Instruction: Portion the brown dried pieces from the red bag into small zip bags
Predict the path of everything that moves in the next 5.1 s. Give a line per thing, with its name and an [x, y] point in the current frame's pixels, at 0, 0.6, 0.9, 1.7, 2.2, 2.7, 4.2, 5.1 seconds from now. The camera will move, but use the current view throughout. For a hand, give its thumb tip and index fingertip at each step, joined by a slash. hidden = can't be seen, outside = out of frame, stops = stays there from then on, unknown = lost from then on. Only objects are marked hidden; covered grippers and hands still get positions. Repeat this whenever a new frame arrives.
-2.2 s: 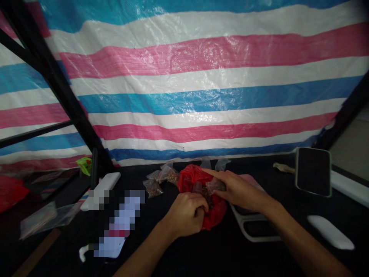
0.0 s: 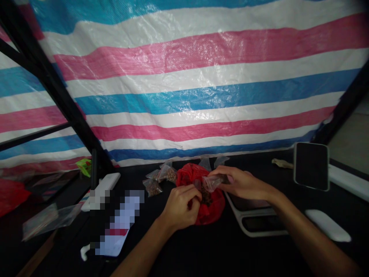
small clear zip bag of brown pieces: [214, 182] [178, 175] [184, 186] [188, 183] [188, 185] [180, 180] [237, 184] [236, 182]
small clear scoop cup: [197, 185] [194, 187] [199, 190] [199, 177] [196, 179] [196, 190] stops
left hand: [196, 198]/[202, 202] [179, 172]/[181, 173] [189, 187]/[184, 185] [191, 185]/[191, 181] [195, 185]/[193, 179] [185, 178]/[186, 172] [180, 176]/[186, 179] [178, 178]/[185, 180]
right hand: [215, 185]/[207, 179] [202, 190]/[188, 184] [206, 191]/[194, 189] [204, 180]/[200, 174] [202, 180]/[194, 175] [198, 187]/[197, 175] [240, 175]/[224, 167] [242, 186]/[224, 174]

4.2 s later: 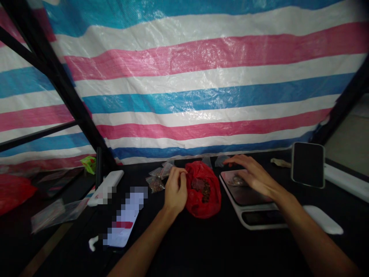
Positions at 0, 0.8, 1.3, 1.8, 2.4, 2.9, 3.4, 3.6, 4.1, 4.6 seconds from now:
small clear zip bag of brown pieces: [237, 180] [237, 178] [215, 181] [214, 181] [234, 177] [236, 178] [236, 178] [237, 178] [220, 182] [220, 181]
right hand: [240, 171]/[225, 164] [242, 183]/[225, 172] [214, 184]/[203, 171] [214, 184]/[202, 170] [240, 180]/[224, 171] [241, 176]/[226, 169] [239, 181]/[224, 169] [242, 183]/[224, 168] [219, 182]/[206, 174] [221, 182]/[207, 171]

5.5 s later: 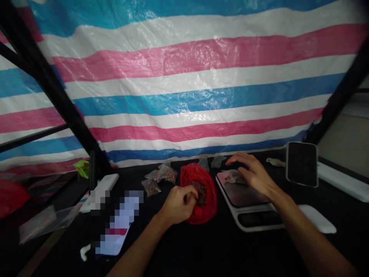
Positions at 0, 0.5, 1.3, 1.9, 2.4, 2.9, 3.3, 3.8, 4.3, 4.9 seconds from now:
small clear zip bag of brown pieces: [234, 178] [233, 177] [213, 183] [210, 184] [233, 178] [236, 185] [236, 185] [235, 182] [210, 174] [196, 188]
left hand: [192, 198]/[196, 202] [191, 197]/[196, 201] [191, 197]/[196, 202] [190, 198]/[196, 202] [191, 197]/[196, 202] [191, 196]/[195, 200] [191, 196]/[195, 201] [190, 196]/[195, 201] [202, 196]/[200, 176] [200, 189]/[199, 187]
right hand: [240, 170]/[227, 166] [239, 179]/[222, 168] [216, 187]/[203, 179] [213, 185]/[199, 177] [235, 181]/[218, 170] [234, 173]/[222, 166] [237, 182]/[220, 168] [237, 184]/[220, 164] [208, 177]/[206, 166] [205, 178]/[205, 182]

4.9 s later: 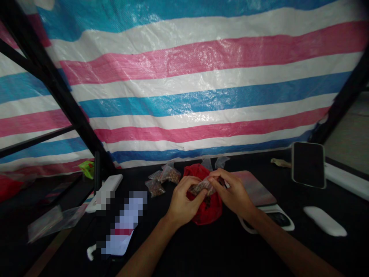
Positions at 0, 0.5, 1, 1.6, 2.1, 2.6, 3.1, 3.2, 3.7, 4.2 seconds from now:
small clear zip bag of brown pieces: [201, 188] [205, 193] [200, 188] [201, 189] [202, 191] [155, 176] [160, 178] stops
small clear zip bag: [221, 162] [221, 162] [221, 162] [221, 162] [221, 162] [221, 162] [221, 162] [221, 162] [219, 159] [199, 181]
left hand: [206, 189]/[204, 186] [200, 181]/[202, 183] [200, 183]/[199, 184] [200, 185]/[203, 184] [202, 185]/[203, 191] [159, 168]/[160, 170] [174, 174]/[178, 170] [181, 178]/[186, 177] [187, 178]/[190, 176] [195, 183]/[200, 183]
right hand: [210, 178]/[210, 182] [207, 182]/[204, 169] [206, 179]/[209, 169] [205, 181]/[203, 168] [204, 183]/[201, 177] [210, 176]/[207, 167] [228, 161]/[225, 160] [224, 162]/[224, 159] [224, 159]/[221, 155] [206, 182]/[201, 175]

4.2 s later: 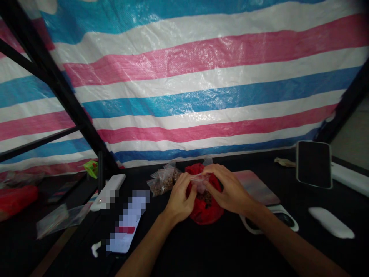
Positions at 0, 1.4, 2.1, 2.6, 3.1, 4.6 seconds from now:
small clear zip bag: [199, 182] [184, 179] [186, 180] [182, 176] [184, 176] [191, 184]
red plastic bag: [205, 195] [205, 195] [205, 189] stops
left hand: [196, 184]/[201, 183] [190, 186]/[186, 181] [198, 194]/[188, 181] [193, 185]/[186, 174] [195, 186]/[189, 174] [201, 187]/[192, 179]
right hand: [206, 182]/[202, 176] [205, 190]/[194, 184] [223, 193]/[206, 190] [211, 193]/[203, 187] [210, 193]/[202, 185] [204, 186]/[193, 178]

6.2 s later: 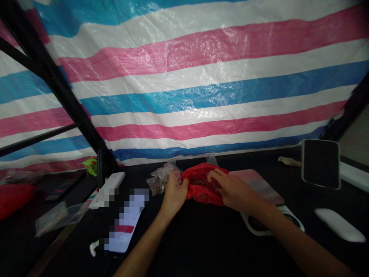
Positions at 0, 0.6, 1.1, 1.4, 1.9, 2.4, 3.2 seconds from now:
small clear zip bag: [177, 177] [178, 178] [179, 178] [180, 179] [190, 181] [192, 186] [180, 179]
small clear scoop cup: [213, 184] [203, 187] [205, 187] [204, 186] [201, 177] [198, 184] [204, 186]
red plastic bag: [204, 184] [206, 188] [206, 188] [206, 187] [212, 186] [212, 186] [206, 188]
right hand: [221, 191]/[210, 185] [210, 193]/[206, 186] [209, 190]/[206, 183] [209, 190]/[205, 183] [204, 183]/[196, 170] [201, 189]/[193, 178] [217, 190]/[206, 187]

